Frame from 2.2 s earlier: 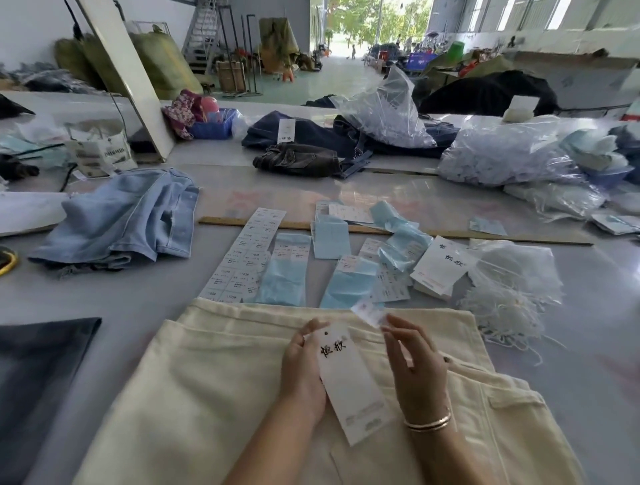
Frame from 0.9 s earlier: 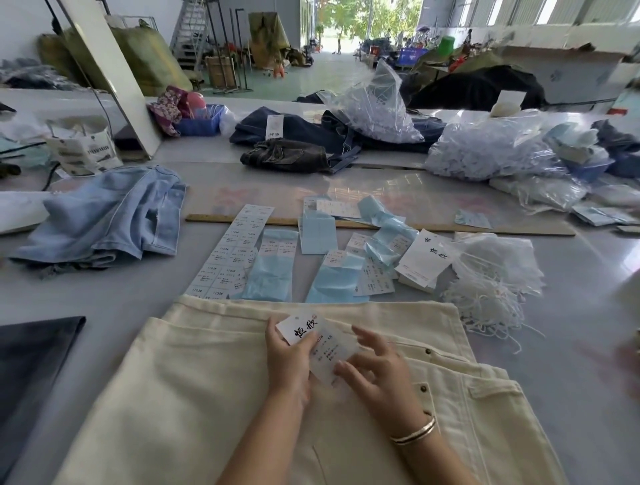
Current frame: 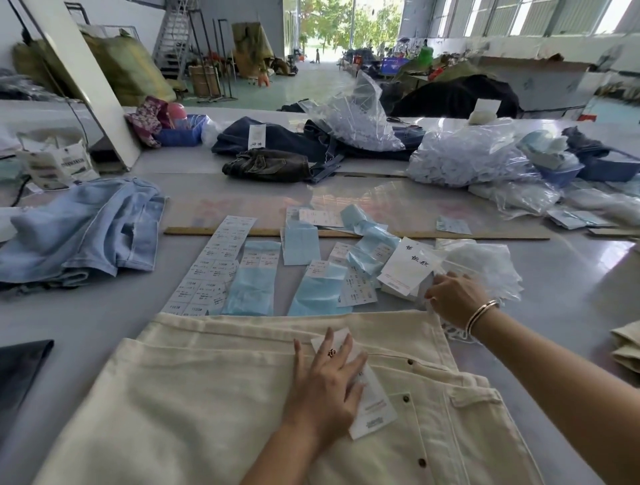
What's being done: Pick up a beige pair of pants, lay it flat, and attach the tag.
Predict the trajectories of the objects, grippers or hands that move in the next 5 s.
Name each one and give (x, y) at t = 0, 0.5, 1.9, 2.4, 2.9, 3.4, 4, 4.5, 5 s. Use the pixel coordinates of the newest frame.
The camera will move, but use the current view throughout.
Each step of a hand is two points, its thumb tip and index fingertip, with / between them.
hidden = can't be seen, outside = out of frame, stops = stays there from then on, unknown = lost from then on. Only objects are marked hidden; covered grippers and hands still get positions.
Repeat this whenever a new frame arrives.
white hang tag: (358, 385) (357, 387) (358, 387) (358, 387) (333, 394) (291, 399) (309, 382) (316, 387) (317, 391)
white tag string: hidden hidden (454, 265) (448, 264) hidden hidden (338, 353) (345, 357) (348, 358)
left hand: (363, 376)/(367, 343) (361, 377)/(370, 348) (361, 379)/(370, 348) (361, 378)/(369, 348) (328, 393)/(364, 380) (350, 386)/(336, 348) (307, 357)/(320, 368) (316, 361)/(331, 362) (325, 366)/(340, 363)
right hand: (427, 290)/(422, 291) (431, 281)/(434, 285) (474, 280)/(474, 287) (466, 265)/(488, 268) (397, 338)/(392, 337) (366, 376)/(356, 368) (340, 357)/(338, 353) (348, 373)/(349, 362) (353, 374)/(355, 358)

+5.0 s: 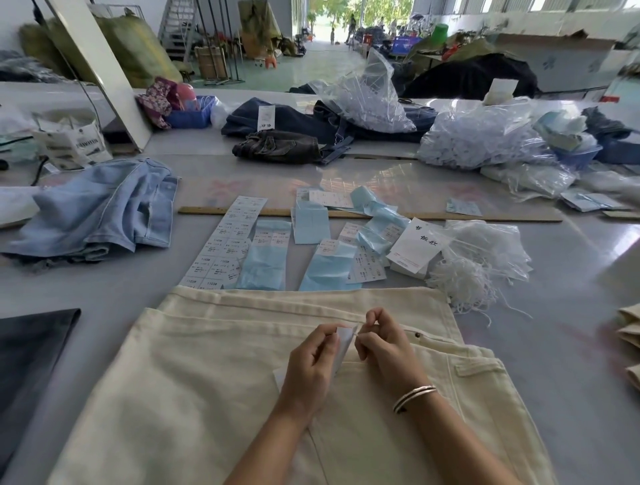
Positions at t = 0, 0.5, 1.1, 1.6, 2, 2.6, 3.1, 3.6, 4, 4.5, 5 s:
white hang tag: (328, 357) (336, 365) (320, 370) (325, 379) (326, 381) (370, 394) (490, 424) (442, 438) (425, 440) (429, 429) (429, 428)
small white sticker label: hidden hidden hidden (320, 382) (323, 380) (404, 402) (472, 420) (429, 447) (422, 451) (427, 435) (426, 433)
white tag string: (358, 328) (349, 334) (362, 339) (354, 346) (381, 331) (426, 344) (536, 372) (457, 357) (452, 357) (441, 347) (475, 357)
beige pants: (298, 400) (298, 400) (298, 400) (298, 400) (298, 400) (298, 400) (291, 387) stops
left hand: (336, 334)/(351, 333) (339, 338)/(349, 321) (322, 320)/(331, 326) (330, 321)/(336, 331) (358, 310)/(358, 334) (416, 322)/(411, 353) (489, 362)/(470, 352) (457, 342)/(456, 349) (447, 347)/(447, 339) (423, 331)/(432, 336) (443, 344)/(454, 348)
right hand: (363, 343)/(365, 329) (356, 340)/(359, 332) (410, 352)/(386, 340) (405, 368)/(405, 364) (403, 339)/(402, 334) (443, 355)/(441, 358) (521, 344)/(516, 351) (446, 365)/(444, 370) (453, 366)/(451, 373) (481, 381)/(463, 365) (511, 367)/(499, 350)

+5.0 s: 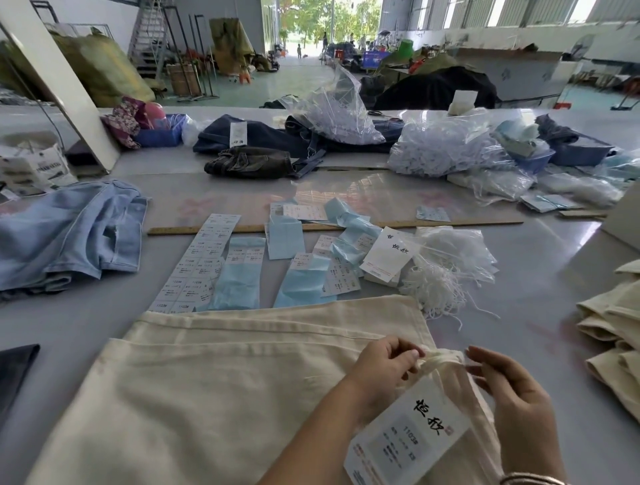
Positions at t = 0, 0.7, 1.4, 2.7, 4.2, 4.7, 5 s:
white hang tag: (405, 438) (405, 432) (395, 422) (453, 415) (383, 428) (372, 424) (374, 427)
white tag string: (445, 362) (417, 370) (409, 379) (427, 352) (404, 365) (395, 357) (394, 359)
left hand: (414, 351)/(425, 355) (411, 366)/(418, 362) (395, 360)/(409, 359) (392, 351)/(399, 344) (394, 364)/(395, 356) (381, 360)/(389, 352) (385, 363)/(394, 354)
right hand: (479, 369)/(466, 353) (420, 415)/(407, 386) (400, 409)/(404, 406) (439, 366)/(441, 370) (407, 363)/(402, 363) (394, 358)/(390, 351) (395, 360)/(387, 352)

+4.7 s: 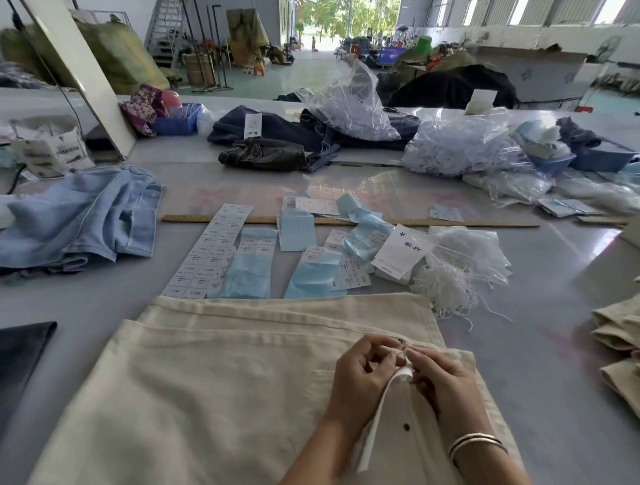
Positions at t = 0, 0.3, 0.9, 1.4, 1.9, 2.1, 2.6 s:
white hang tag: (380, 418) (381, 421) (384, 427) (381, 419) (377, 426) (379, 423) (395, 413)
white tag string: (405, 353) (404, 356) (403, 353) (395, 350) (399, 361) (398, 360) (430, 351)
left hand: (391, 356)/(400, 348) (395, 359)/(405, 350) (396, 358)/(400, 352) (394, 358)/(394, 346) (395, 361)/(393, 355) (395, 362)/(392, 359) (367, 356)/(377, 343)
right hand: (404, 354)/(400, 347) (406, 357)/(397, 348) (406, 361)/(398, 350) (399, 360)/(395, 353) (400, 365)/(401, 366) (397, 366)/(398, 372) (435, 360)/(434, 360)

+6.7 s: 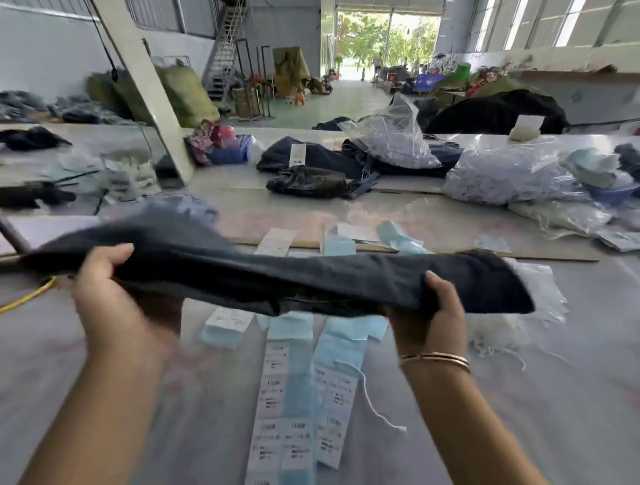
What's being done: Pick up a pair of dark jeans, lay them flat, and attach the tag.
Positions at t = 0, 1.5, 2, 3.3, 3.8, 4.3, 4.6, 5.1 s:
dark jeans: hidden (337, 415) (341, 420) (339, 426) (337, 425) (335, 425) (336, 426) (329, 436)

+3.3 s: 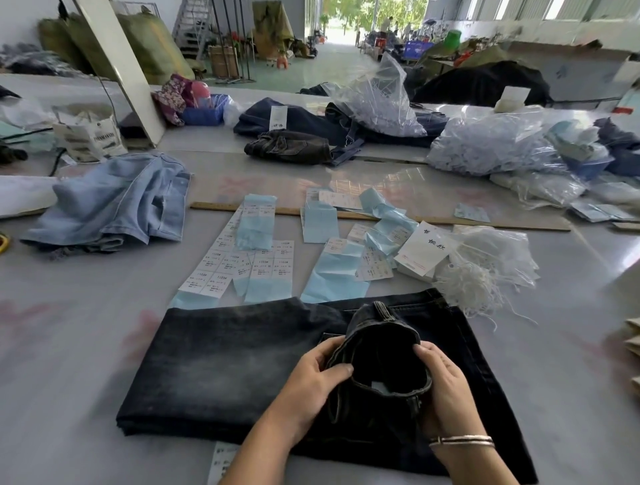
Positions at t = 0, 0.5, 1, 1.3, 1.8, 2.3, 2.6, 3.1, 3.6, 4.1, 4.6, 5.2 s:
dark jeans: (315, 385) (313, 384) (311, 384) (312, 385) (305, 395) (302, 398) (304, 399) (306, 391) (305, 389) (302, 385) (307, 388) (298, 387)
left hand: (359, 368)/(366, 344) (374, 378)/(370, 359) (353, 341)/(377, 349) (386, 321)/(387, 295) (371, 313)/(369, 320) (362, 369)/(361, 343) (389, 441)/(373, 362) (373, 385)/(366, 341) (374, 382)/(365, 336) (365, 387)/(351, 338) (394, 358)/(403, 343) (376, 365)/(372, 324)
right hand: (408, 344)/(402, 347) (437, 355)/(411, 333) (412, 367)/(397, 335) (402, 358)/(388, 336) (417, 355)/(421, 335) (415, 378)/(408, 339) (429, 423)/(429, 341) (441, 387)/(415, 389) (433, 376)/(447, 403) (437, 392)/(427, 395) (464, 396)/(462, 406) (403, 264)/(414, 259)

